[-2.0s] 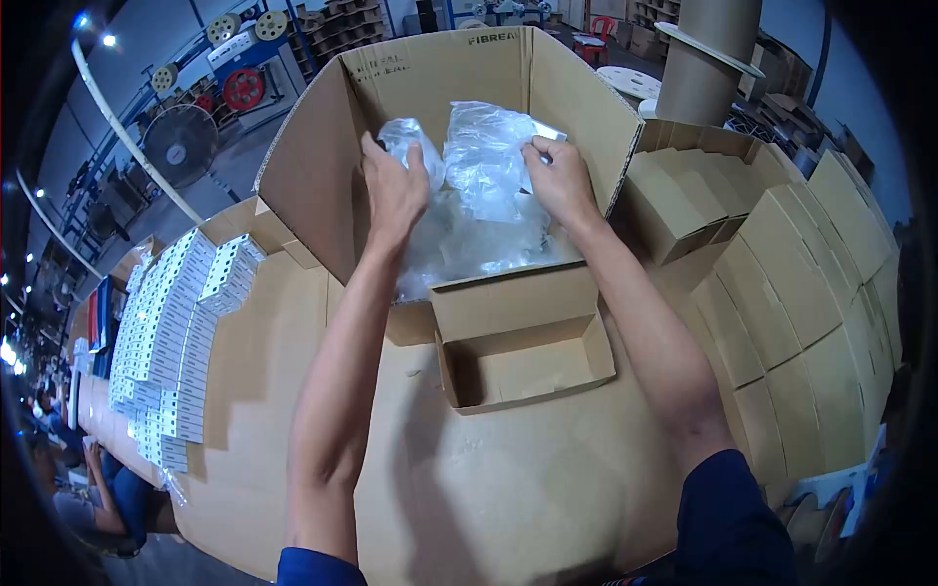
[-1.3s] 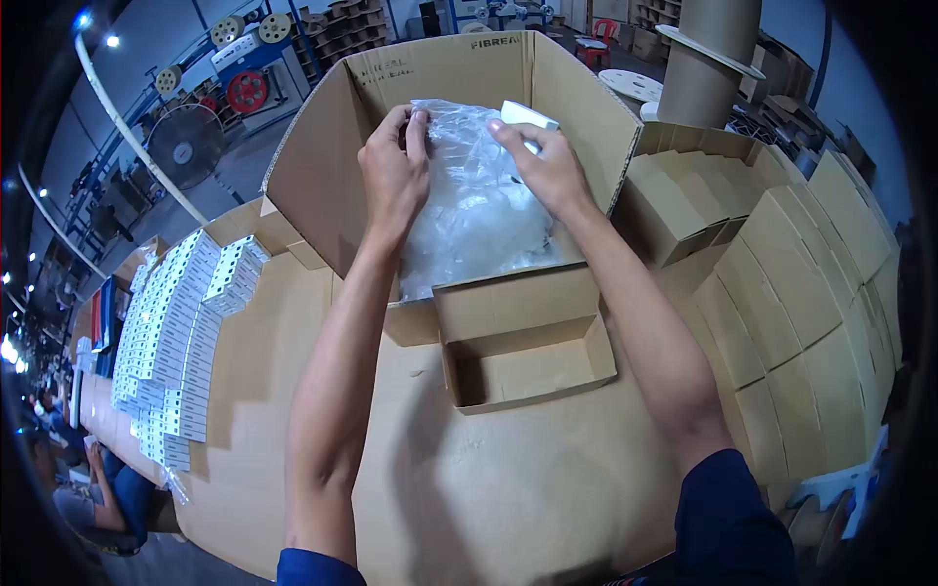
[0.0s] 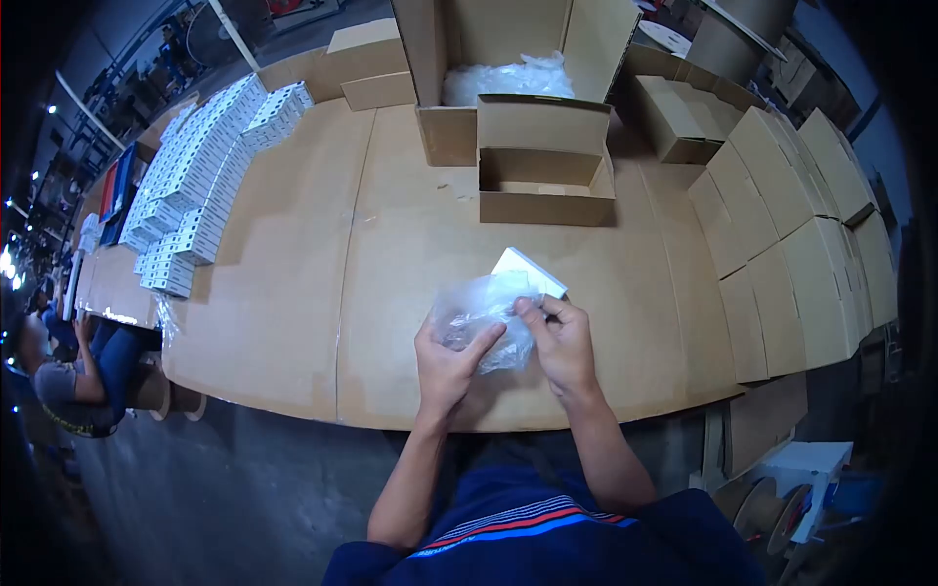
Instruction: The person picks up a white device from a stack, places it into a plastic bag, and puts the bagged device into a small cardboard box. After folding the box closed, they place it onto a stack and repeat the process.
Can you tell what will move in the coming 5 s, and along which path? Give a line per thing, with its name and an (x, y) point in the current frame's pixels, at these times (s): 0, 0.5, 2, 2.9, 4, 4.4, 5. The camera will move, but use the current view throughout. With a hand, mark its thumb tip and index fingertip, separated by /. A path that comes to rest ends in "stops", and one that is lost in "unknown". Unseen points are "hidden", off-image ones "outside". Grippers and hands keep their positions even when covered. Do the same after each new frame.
white square device: (528, 281) (540, 264) (487, 281) (460, 298) (485, 307) (487, 311) (474, 301)
clear plastic bag: (481, 319) (483, 322) (483, 319) (471, 316) (488, 328) (490, 319) (474, 301)
left hand: (501, 325)/(481, 302) (500, 345)/(467, 303) (506, 342)/(453, 297) (418, 308)/(422, 276) (445, 318)/(438, 296) (446, 311)/(430, 300) (432, 296)/(416, 293)
right hand: (515, 305)/(510, 313) (536, 294)/(531, 280) (519, 303)/(493, 271) (503, 293)/(502, 287) (519, 286)/(519, 283) (532, 297)/(531, 287) (511, 308)/(514, 303)

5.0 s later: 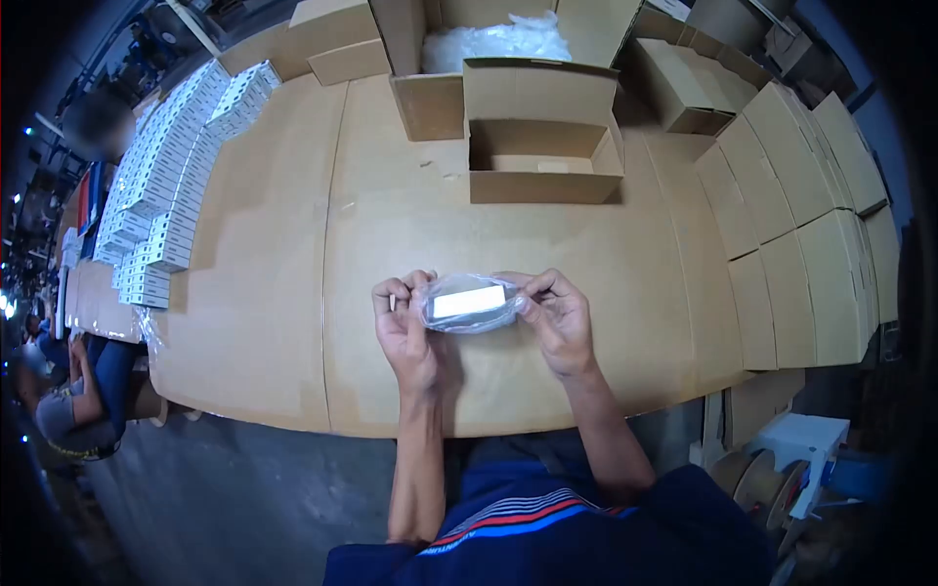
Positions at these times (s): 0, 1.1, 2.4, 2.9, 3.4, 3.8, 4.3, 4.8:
white square device: (471, 305) (501, 307) (580, 136) (604, 135) (589, 134) stops
clear plastic bag: (471, 305) (504, 305) (582, 140) (605, 137) (588, 135) stops
left hand: (421, 302)/(402, 299) (449, 288)/(465, 294) (505, 212)/(486, 161) (512, 203)/(486, 158) (480, 191)/(452, 144) (485, 198)/(461, 143) (272, 269)/(254, 241) (137, 220)/(124, 199)
right hand: (513, 309)/(516, 303) (558, 280)/(567, 273) (602, 167)/(617, 160) (614, 148)/(621, 137) (593, 140)/(603, 140) (585, 166)/(603, 145) (392, 176)/(379, 131) (160, 191)/(130, 176)

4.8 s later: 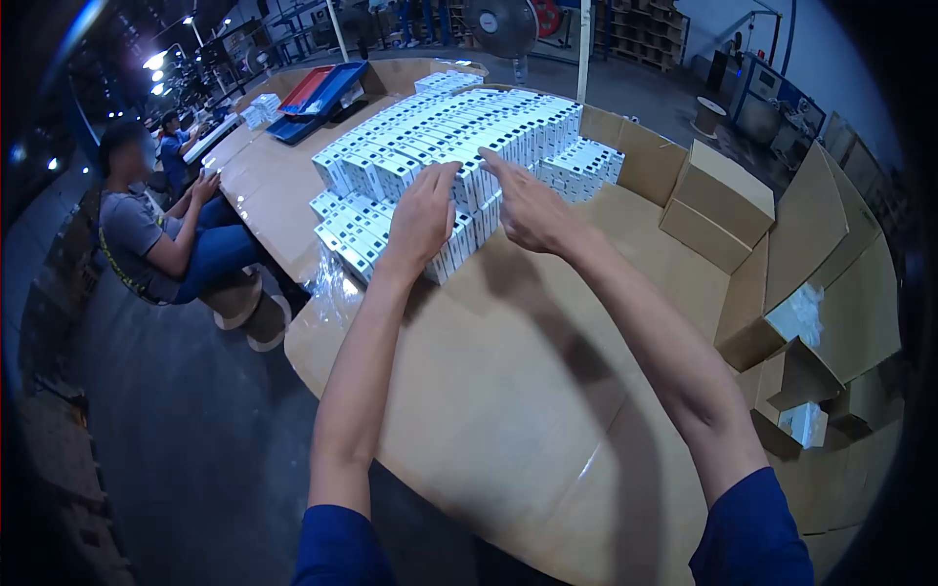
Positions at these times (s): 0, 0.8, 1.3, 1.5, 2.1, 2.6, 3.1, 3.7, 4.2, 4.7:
white square device: (465, 185) (499, 222) (819, 351) (868, 314) (878, 314) (817, 450) (775, 515) (756, 535) (768, 532) (804, 529)
clear plastic bag: hidden hidden hidden hidden (848, 307) (800, 461) (734, 528) (731, 548) (732, 538) (725, 548)
left hand: (450, 200)/(458, 165) (482, 261)/(490, 242) (786, 379)/(791, 364) (817, 314)/(829, 305) (842, 303)/(837, 294) (799, 482)/(804, 456) (753, 516)/(761, 500) (759, 506)/(754, 494) (730, 552)/(728, 532) (726, 558)/(726, 541)
right hand: (506, 204)/(485, 150) (539, 233)/(545, 173) (816, 368)/(809, 365) (858, 332)/(855, 316) (858, 333)/(875, 295) (797, 481)/(796, 464) (745, 542)/(752, 535) (732, 559)/(736, 553) (751, 554)/(752, 544) (799, 540)/(808, 539)

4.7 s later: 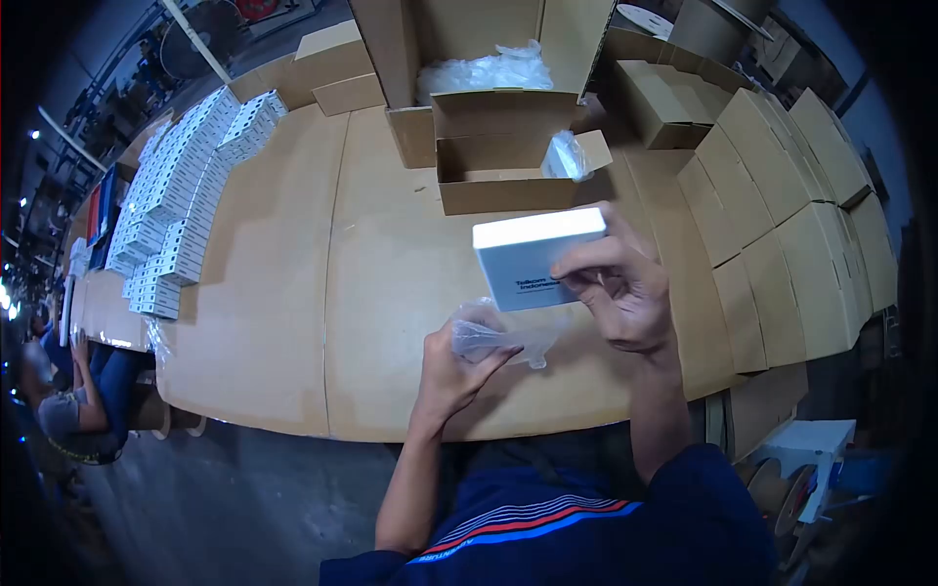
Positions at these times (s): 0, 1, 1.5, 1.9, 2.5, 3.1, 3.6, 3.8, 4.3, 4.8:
white square device: (539, 259) (504, 288) (478, 291) (487, 315) (490, 306) (481, 313) (484, 320) (487, 317) (494, 303) (554, 134)
clear plastic bag: (501, 335) (503, 342) (486, 335) (487, 315) (490, 303) (480, 310) (478, 315) (482, 316) (494, 307) (556, 134)
left hand: (516, 346)/(497, 327) (459, 319)/(483, 311) (443, 309)/(468, 300) (435, 303)/(440, 264) (457, 300)/(443, 265) (437, 296)/(463, 301) (434, 300)/(434, 273) (472, 322)/(455, 278) (488, 311)/(484, 281) (463, 227)/(447, 174)
right hand: (567, 279)/(559, 269) (542, 280)/(511, 268) (518, 310)/(521, 289) (528, 308)/(531, 297) (504, 316)/(509, 278) (519, 326)/(515, 312) (504, 335)/(497, 308) (510, 331)/(503, 307) (530, 316)/(523, 298) (566, 160)/(575, 144)

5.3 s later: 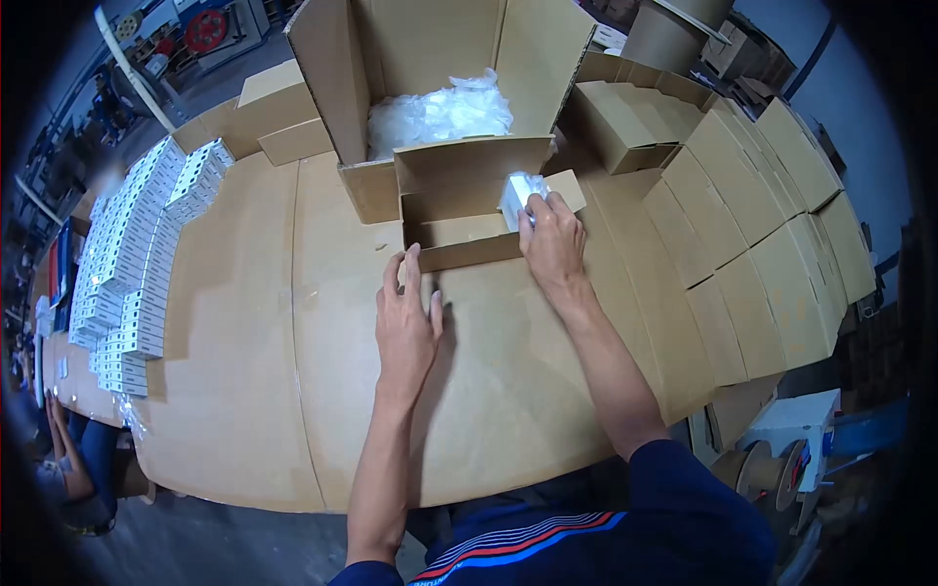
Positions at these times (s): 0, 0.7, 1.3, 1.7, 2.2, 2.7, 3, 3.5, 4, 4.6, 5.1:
white square device: hidden hidden (107, 289) (111, 292) (112, 304) (233, 267) (456, 86) (497, 62) (515, 76) (500, 328) (527, 361)
clear plastic bag: hidden hidden hidden hidden hidden hidden hidden (447, 113) (425, 85) (450, 365) (478, 407)
left hand: (434, 296)/(415, 247) (250, 323)/(242, 310) (114, 307)/(96, 286) (111, 306)/(100, 283) (117, 322)/(107, 311) (260, 320)/(232, 306) (376, 128)/(382, 110) (419, 120)/(423, 114) (393, 120)/(383, 119) (444, 422)/(399, 392) (444, 415)/(427, 426)
right hand: (525, 216)/(530, 207) (374, 250)/(362, 206) (136, 276)/(106, 260) (134, 273)/(102, 252) (124, 280)/(94, 254) (239, 298)/(221, 280) (463, 116)/(437, 109) (497, 80)/(481, 73) (475, 110)/(494, 68) (483, 394)/(494, 374) (501, 413)/(520, 399)

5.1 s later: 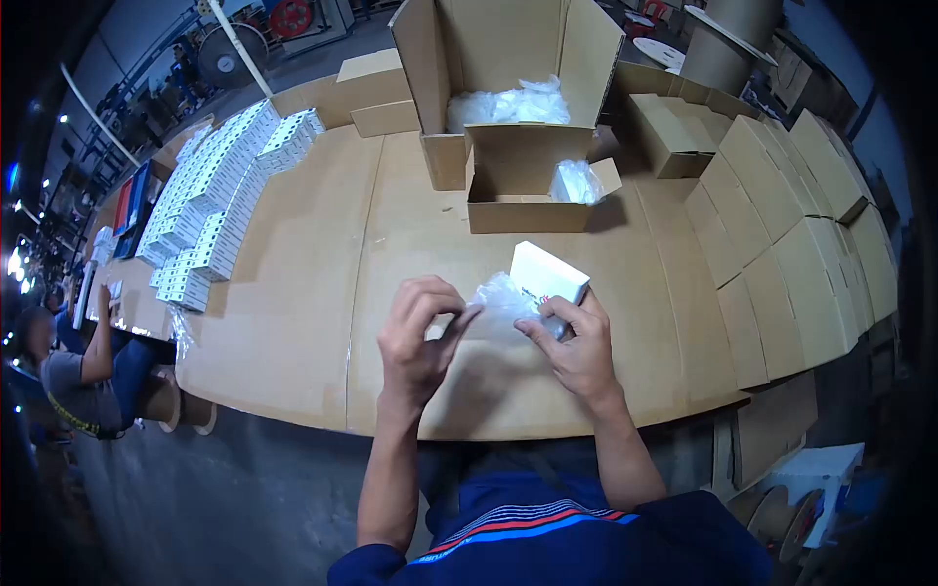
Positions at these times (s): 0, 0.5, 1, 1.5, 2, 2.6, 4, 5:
white square device: (548, 284) (544, 293) (527, 307) (540, 289) (519, 258) (479, 277) (483, 316) (482, 320)
clear plastic bag: (501, 309) (488, 323) (483, 331) (475, 307) (489, 330) (487, 329) (479, 314) (477, 317)
left hand: (472, 307)/(456, 305) (484, 309)/(464, 310) (468, 275)/(460, 273) (505, 337)/(488, 307) (503, 350)/(486, 320) (497, 345)/(483, 319) (438, 306)/(443, 278) (445, 302)/(437, 276)
right hand: (521, 327)/(539, 317) (520, 329)/(529, 319) (513, 338)/(519, 327) (527, 319)/(522, 315) (551, 275)/(537, 262) (513, 262)/(483, 261) (495, 315)/(498, 291) (497, 338)/(482, 308)

